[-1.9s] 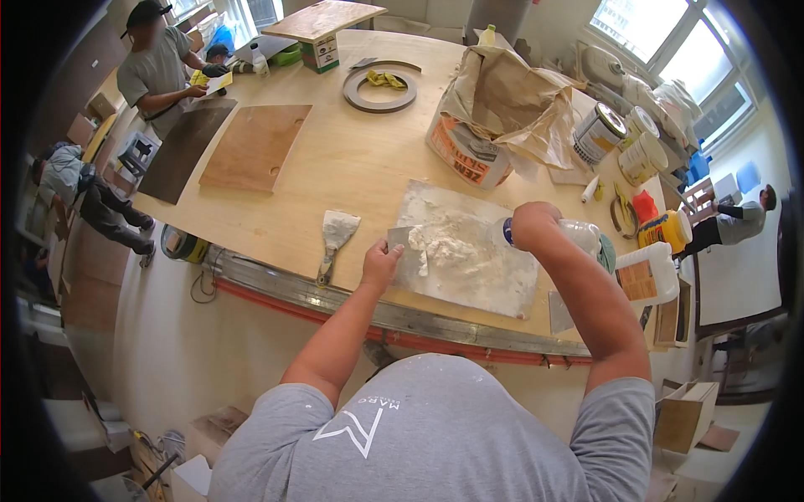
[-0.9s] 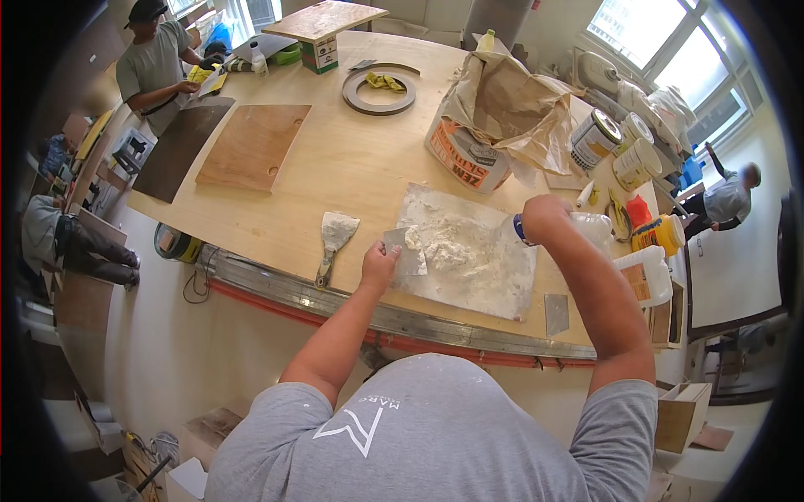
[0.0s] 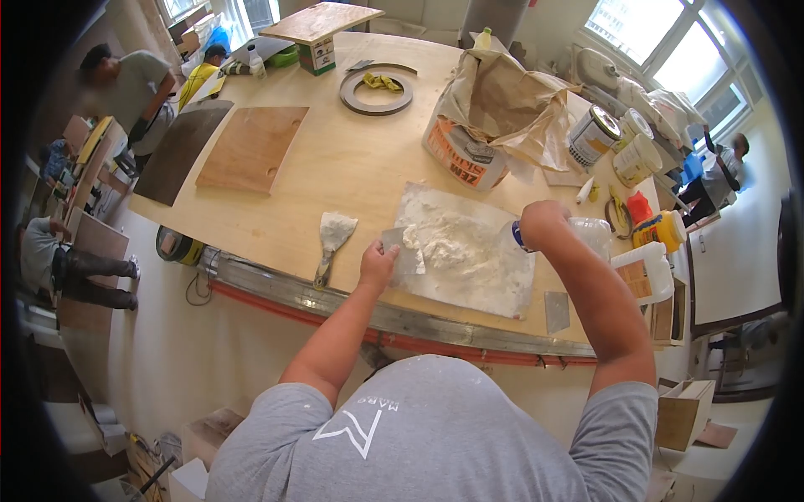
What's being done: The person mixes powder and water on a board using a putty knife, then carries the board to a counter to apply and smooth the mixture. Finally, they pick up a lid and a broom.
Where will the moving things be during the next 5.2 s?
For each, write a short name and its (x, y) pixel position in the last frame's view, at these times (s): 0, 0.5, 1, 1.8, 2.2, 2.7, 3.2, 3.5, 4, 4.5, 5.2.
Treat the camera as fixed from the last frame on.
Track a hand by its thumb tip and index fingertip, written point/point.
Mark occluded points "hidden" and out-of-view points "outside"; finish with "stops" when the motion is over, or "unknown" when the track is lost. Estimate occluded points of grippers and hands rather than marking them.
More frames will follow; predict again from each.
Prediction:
clear plastic water bottle with blue label: (560, 235) (560, 231) (565, 241) (546, 299) (568, 317) (568, 323) (572, 328) (577, 331) (585, 337) (579, 344) (567, 342)
flat rectangular metal scraper: (403, 251) (403, 251) (400, 262) (436, 207) (485, 214) (492, 225) (437, 232) (443, 246) (439, 232) (495, 249) (483, 223)
left hand: (396, 247)/(395, 245) (397, 247)/(395, 247) (398, 257)/(391, 253) (436, 202)/(434, 196) (479, 213)/(480, 212) (487, 226)/(496, 221) (436, 226)/(430, 218) (444, 246)/(438, 232) (440, 237)/(432, 226) (487, 256)/(493, 248) (476, 230)/(483, 226)
right hand: (536, 242)/(536, 228) (538, 239)/(537, 224) (543, 248)/(545, 235) (544, 300)/(545, 289) (565, 322)/(565, 307) (566, 329)/(567, 313) (570, 334)/(571, 316) (575, 337)/(575, 319) (583, 344)/(584, 325) (577, 351)/(579, 334) (564, 348)/(567, 331)

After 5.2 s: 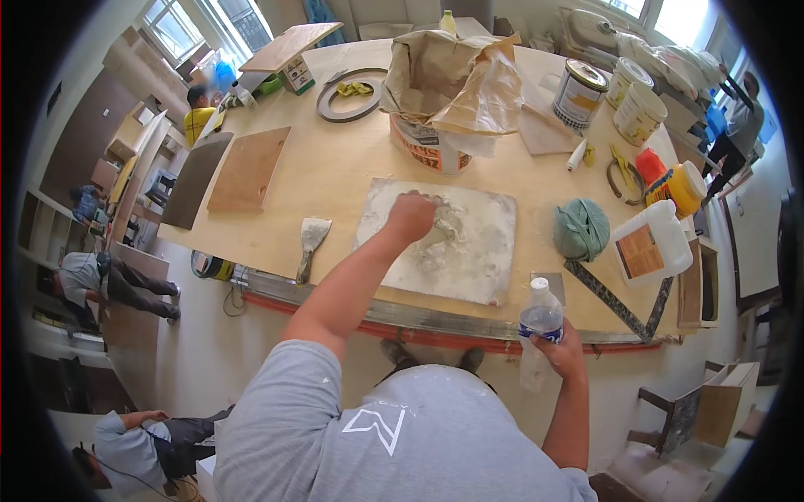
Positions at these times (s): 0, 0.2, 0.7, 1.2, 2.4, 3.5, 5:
clear plastic water bottle with blue label: (540, 330) (536, 326) (525, 311) (504, 244) (504, 214) (515, 209) (505, 214)
flat rectangular metal scraper: (435, 206) (437, 220) (444, 240) (379, 225) (367, 227) (370, 229) (362, 217)
left hand: (427, 214)/(436, 209) (427, 225)/(437, 224) (430, 246)/(440, 241) (372, 233)/(371, 220) (363, 238)/(361, 227) (368, 241)/(365, 230) (364, 226)/(363, 222)
right hand: (534, 338)/(542, 318) (531, 334)/(539, 313) (519, 319)/(530, 298) (508, 254)/(511, 237) (478, 215)/(482, 207) (490, 215)/(495, 202) (477, 221)/(485, 208)

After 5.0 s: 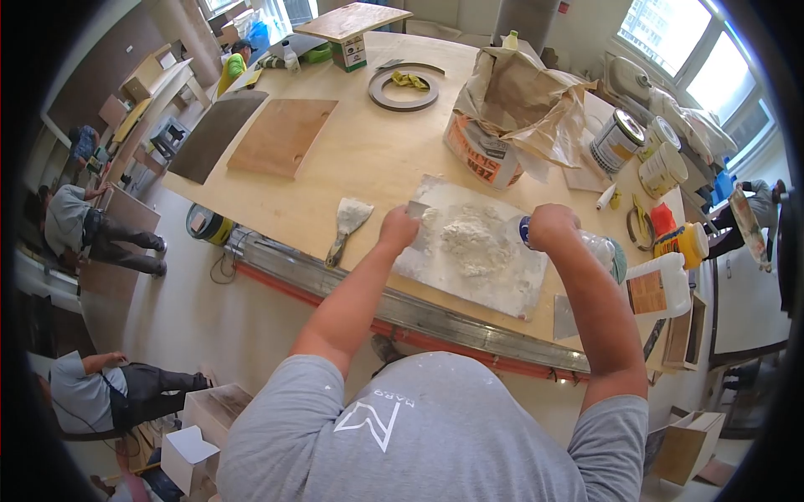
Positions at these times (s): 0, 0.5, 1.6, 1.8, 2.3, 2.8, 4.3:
clear plastic water bottle with blue label: (563, 240) (534, 249) (583, 349) (590, 348) (608, 342) (609, 348) (605, 350)
flat rectangular metal scraper: (416, 211) (453, 219) (512, 216) (507, 227) (439, 268) (454, 258) (494, 260)
left hand: (417, 220)/(414, 216) (447, 227)/(445, 217) (502, 220)/(508, 219) (493, 226)/(503, 223) (436, 261)/(429, 254) (453, 255)/(445, 243) (483, 264)/(485, 262)
right hand: (538, 241)/(544, 230) (532, 258)/(542, 247) (580, 355)/(585, 337) (586, 354)/(592, 336) (605, 345)/(611, 325) (606, 352)/(613, 332) (601, 354)/(609, 334)

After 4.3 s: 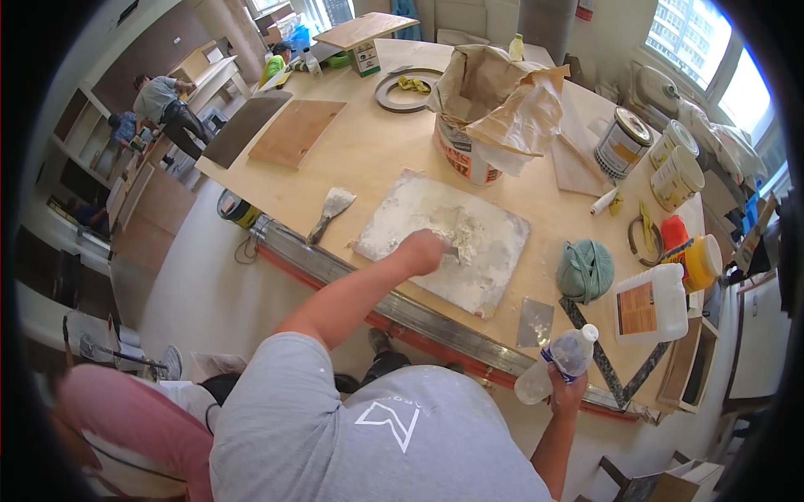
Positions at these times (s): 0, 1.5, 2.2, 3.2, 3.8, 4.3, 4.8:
clear plastic water bottle with blue label: (559, 363) (547, 358) (513, 379) (521, 378) (533, 382) (516, 366) (475, 326)
flat rectangular metal scraper: (448, 248) (432, 233) (468, 203) (464, 241) (378, 252) (449, 225) (438, 225)
left hand: (436, 251)/(440, 251) (421, 236)/(424, 237) (468, 194)/(472, 195) (455, 228)/(457, 231) (374, 243)/(376, 242) (444, 235)/(442, 236) (432, 238)/(432, 239)
right hand: (552, 366)/(568, 345) (537, 362)/(556, 342) (498, 380)/(524, 367) (507, 384)/(532, 367) (519, 386)/(541, 371) (506, 371)/(527, 351) (463, 332)/(478, 308)

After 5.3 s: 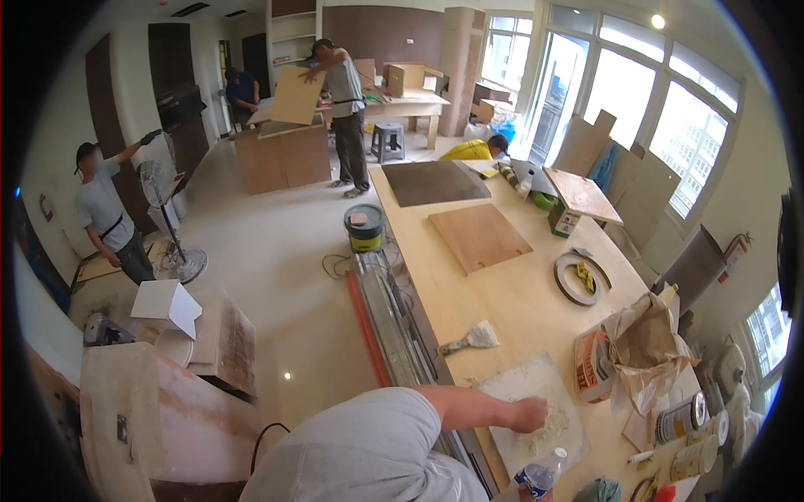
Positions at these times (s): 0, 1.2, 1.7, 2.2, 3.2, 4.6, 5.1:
clear plastic water bottle with blue label: (536, 478) outside outside outside (598, 501) (558, 488) (582, 468)
flat rectangular metal scraper: hidden (486, 402) (504, 425) (519, 426) (549, 429) (551, 424) (508, 396)
left hand: (534, 423)/(531, 422) (485, 398)/(483, 396) (512, 415)/(511, 412) (539, 412)/(536, 411) (545, 431)/(548, 430) (546, 416)/(543, 418) (512, 393)/(509, 392)
right hand: (525, 482)/(536, 474) outside outside outside outside/(600, 493) (555, 492)/(565, 491) (572, 466)/(577, 462)

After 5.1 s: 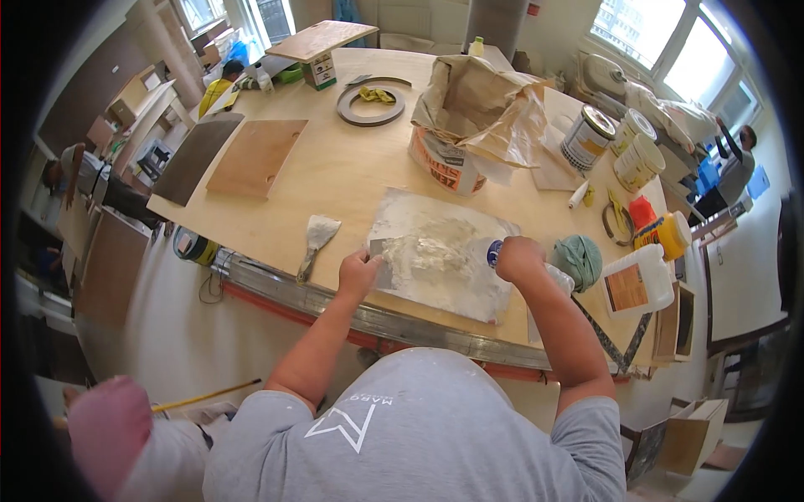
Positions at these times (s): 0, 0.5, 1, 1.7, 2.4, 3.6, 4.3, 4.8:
clear plastic water bottle with blue label: (521, 261) (524, 259) (530, 300) (565, 216) (556, 202) stops
flat rectangular metal scraper: (381, 262) (399, 252) (444, 207) (455, 242) (413, 220) (448, 231) (410, 246) (411, 248)
flat rectangular metal scraper: (535, 326) (535, 326) (535, 326) (535, 326) (535, 326) (540, 327) (435, 264) (431, 255)
left hand: (381, 257)/(380, 258) (397, 255)/(396, 251) (439, 215)/(440, 213) (441, 240)/(448, 238) (409, 225)/(408, 216) (442, 245)/(443, 238) (397, 258)/(396, 247) (394, 266)/(407, 247)
right hand: (509, 267)/(512, 257) (511, 261)/(514, 253) (526, 304)/(535, 296) (555, 222)/(572, 213) (545, 242)/(566, 233) (542, 333)/(542, 325) (449, 258)/(443, 256) (446, 245)/(437, 243)

